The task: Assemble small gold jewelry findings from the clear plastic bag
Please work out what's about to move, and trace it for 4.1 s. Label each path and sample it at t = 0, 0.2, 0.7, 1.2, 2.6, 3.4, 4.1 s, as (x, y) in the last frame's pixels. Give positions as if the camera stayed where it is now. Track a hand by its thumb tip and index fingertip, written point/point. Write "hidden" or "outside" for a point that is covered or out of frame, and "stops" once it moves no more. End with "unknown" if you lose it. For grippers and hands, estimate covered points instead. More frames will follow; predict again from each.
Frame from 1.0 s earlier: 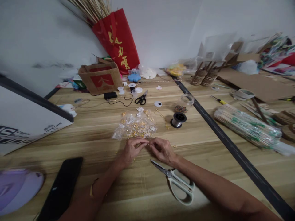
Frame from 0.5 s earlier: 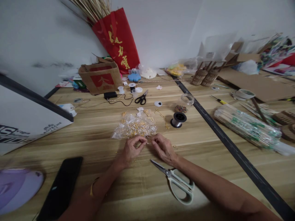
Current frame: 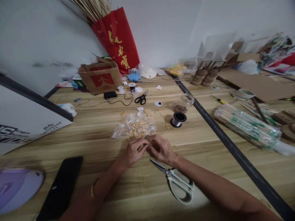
thin thread with small gold findings: (149, 143) (149, 143) (148, 142) (148, 141) (155, 135) stops
left hand: (147, 144)/(149, 146) (146, 143)/(148, 145) (145, 142)/(147, 144) (146, 142)/(147, 143) (153, 144)/(153, 146) (141, 140)/(143, 142) (147, 130)/(148, 132)
right hand: (151, 147)/(149, 144) (152, 147)/(151, 146) (151, 144)/(149, 145) (150, 144)/(148, 145) (156, 135)/(156, 136) stops

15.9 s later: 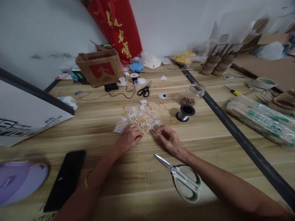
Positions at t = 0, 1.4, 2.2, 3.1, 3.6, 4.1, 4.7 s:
thin thread with small gold findings: (156, 131) (146, 139) stops
right hand: (158, 133)/(158, 136) (149, 142)/(147, 143) (149, 142)/(146, 142) stops

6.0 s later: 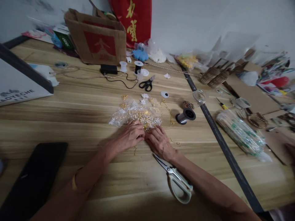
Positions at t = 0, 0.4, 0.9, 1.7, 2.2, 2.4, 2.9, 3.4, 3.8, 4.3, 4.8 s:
thin thread with small gold findings: (145, 136) (145, 137) (144, 137) (140, 135) (141, 137) (142, 137) (145, 138) (148, 139) (151, 138) (148, 139) (147, 137)
tiny gold bead: hidden hidden (142, 135) (142, 128) (143, 129) (144, 130) (145, 137) (148, 138) hidden hidden hidden
left hand: (145, 138)/(141, 141) (145, 138)/(142, 141) (140, 136)/(140, 139) (139, 129)/(142, 130) (140, 130)/(142, 132) (141, 131)/(143, 133) (141, 138)/(141, 142) (146, 140)/(147, 141) (152, 139)/(147, 139) (149, 137)/(145, 140) (145, 137)/(145, 139)
right hand: (147, 139)/(145, 140) (148, 139)/(146, 140) (147, 140)/(146, 142) (147, 141)/(139, 136) (148, 141)/(144, 143) (148, 142)/(145, 144) (149, 142)/(146, 144) (150, 139)/(151, 141) (148, 141)/(148, 143) (147, 142)/(149, 141) (152, 138)/(150, 139)

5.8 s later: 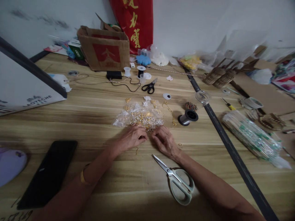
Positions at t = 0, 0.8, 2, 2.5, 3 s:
thin thread with small gold findings: (151, 136) (152, 136) (147, 140) stops
right hand: (155, 136)/(153, 139) (156, 137)/(156, 139) (150, 143)/(148, 145) stops

